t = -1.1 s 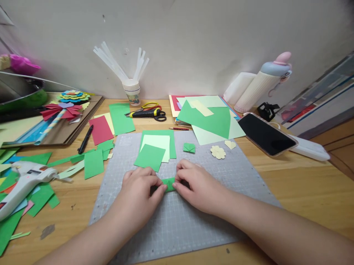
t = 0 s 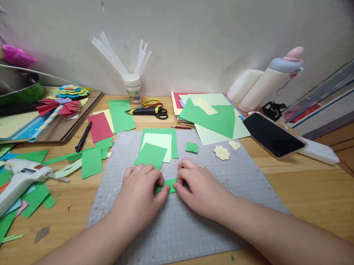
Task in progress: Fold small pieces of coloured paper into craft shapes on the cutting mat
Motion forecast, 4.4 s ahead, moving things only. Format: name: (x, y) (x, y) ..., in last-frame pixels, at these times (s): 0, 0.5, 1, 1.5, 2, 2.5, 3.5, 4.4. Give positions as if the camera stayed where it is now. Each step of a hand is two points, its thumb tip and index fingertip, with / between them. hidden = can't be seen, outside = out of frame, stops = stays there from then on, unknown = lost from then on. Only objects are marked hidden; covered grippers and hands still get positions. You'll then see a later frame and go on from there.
left hand: (165, 185)/(161, 189) (153, 185)/(169, 189) (152, 183)/(169, 188) (150, 185)/(168, 188) (151, 185)/(169, 189) (155, 184)/(171, 187) (167, 181)/(163, 183) (168, 181)/(165, 190)
right hand: (178, 183)/(180, 187) (177, 184)/(177, 190) (170, 209)/(164, 198) (179, 201)/(174, 201) (185, 197)/(193, 212) (174, 198)/(177, 189) (176, 182)/(175, 189) (170, 188)/(175, 192)

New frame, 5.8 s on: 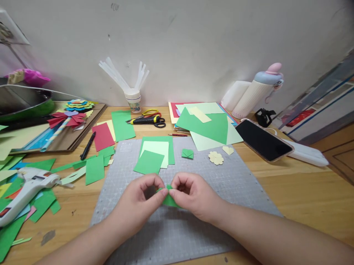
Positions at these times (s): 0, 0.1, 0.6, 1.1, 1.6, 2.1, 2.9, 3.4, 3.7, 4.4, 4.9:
folded green paper strip: (169, 197) (169, 198) (173, 200) (169, 189) (166, 191) (171, 190) (167, 191) (168, 193) (167, 194) (174, 200) (171, 194)
left hand: (167, 189)/(163, 196) (166, 189)/(163, 196) (167, 189)/(163, 195) (161, 180)/(158, 187) (164, 182)/(162, 187) (167, 191)/(169, 190) (168, 186)/(168, 186) (169, 185)/(166, 192) (168, 184)/(164, 193) (170, 195)/(167, 200) (167, 188)/(160, 197)
right hand: (169, 195)/(174, 195) (169, 196)/(175, 196) (172, 187)/(177, 197) (174, 179)/(175, 192) (174, 186)/(174, 193) (174, 186)/(176, 191) (173, 186)/(175, 193) (172, 189)/(177, 197) (172, 190)/(178, 198) (170, 191)/(173, 196) (169, 188)/(170, 193)

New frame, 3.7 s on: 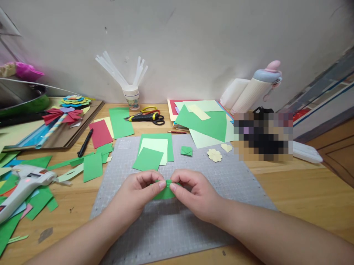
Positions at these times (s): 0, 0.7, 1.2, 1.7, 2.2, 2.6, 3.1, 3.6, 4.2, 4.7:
folded green paper strip: (166, 191) (173, 196) (170, 190) (170, 187) (175, 184) (178, 181) (178, 184) (177, 186) (177, 190) (175, 186)
left hand: (167, 181)/(163, 190) (169, 192)/(166, 197) (166, 185)/(159, 193) (167, 183)/(160, 190) (168, 185)/(165, 191) (169, 184)/(169, 186) (171, 185)/(168, 188) (171, 187)/(165, 190) (170, 191)/(166, 196) (167, 188)/(164, 197)
right hand: (171, 186)/(177, 195) (169, 187)/(172, 192) (168, 184)/(169, 190) (165, 191)/(168, 200) (167, 185)/(173, 193) (170, 179)/(176, 188) (169, 182)/(174, 194) (168, 185)/(170, 193) (169, 195)/(174, 197) (167, 192)/(172, 196)

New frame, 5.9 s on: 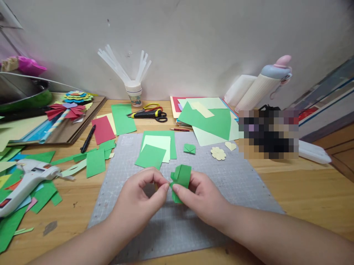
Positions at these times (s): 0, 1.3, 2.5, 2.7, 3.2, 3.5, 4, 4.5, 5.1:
folded green paper strip: (180, 184) (179, 182) (180, 195) (180, 189) (181, 187) (182, 188) (182, 190) (182, 190) (182, 194)
left hand: (168, 184)/(165, 192) (174, 181)/(168, 188) (173, 187)/(168, 191) (172, 185)/(166, 190) (169, 178)/(169, 187) (170, 183)/(167, 193) (172, 191)/(170, 189) (171, 187)/(168, 192) (174, 191)/(168, 192)

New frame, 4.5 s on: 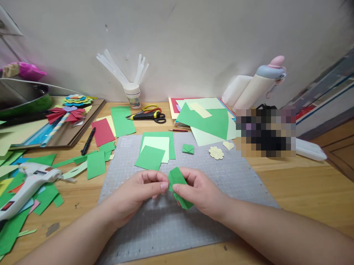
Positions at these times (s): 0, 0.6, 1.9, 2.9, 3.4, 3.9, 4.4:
folded green paper strip: (180, 188) (180, 192) (178, 195) (177, 191) (175, 193) (176, 192) (174, 196)
left hand: (170, 186)/(167, 191) (172, 190)/(167, 191) (169, 188)/(166, 195) (169, 177)/(167, 189) (170, 182)/(165, 190) stops
right hand: (172, 190)/(175, 192) (173, 193)/(178, 192) (171, 191)/(178, 196) (170, 182)/(177, 189) (169, 186)/(175, 193) (169, 186)/(175, 193) (169, 190)/(173, 195)

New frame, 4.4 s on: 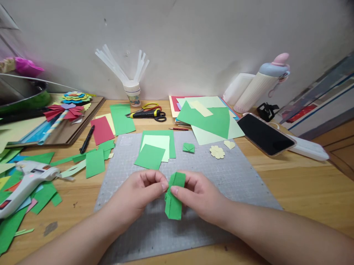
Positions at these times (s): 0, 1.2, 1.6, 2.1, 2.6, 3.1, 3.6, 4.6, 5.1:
folded green paper strip: (175, 196) (172, 192) (178, 184) (174, 179) (177, 185) (175, 186) (177, 184) (165, 171) (176, 173)
left hand: (171, 183)/(165, 191) (169, 177)/(159, 195) (157, 170)/(161, 175) (162, 175)/(158, 180) (170, 179)/(165, 185) (168, 180)/(163, 181) (164, 184)/(171, 180) (150, 183)/(160, 182) (162, 180)/(166, 170)
right hand: (169, 190)/(174, 196) (170, 184)/(171, 194) (174, 179)/(175, 190) (183, 159)/(177, 167) (172, 183)/(175, 184) (172, 184)/(175, 185) (174, 184)/(176, 185) (187, 165)/(188, 195) (178, 170)/(177, 193)

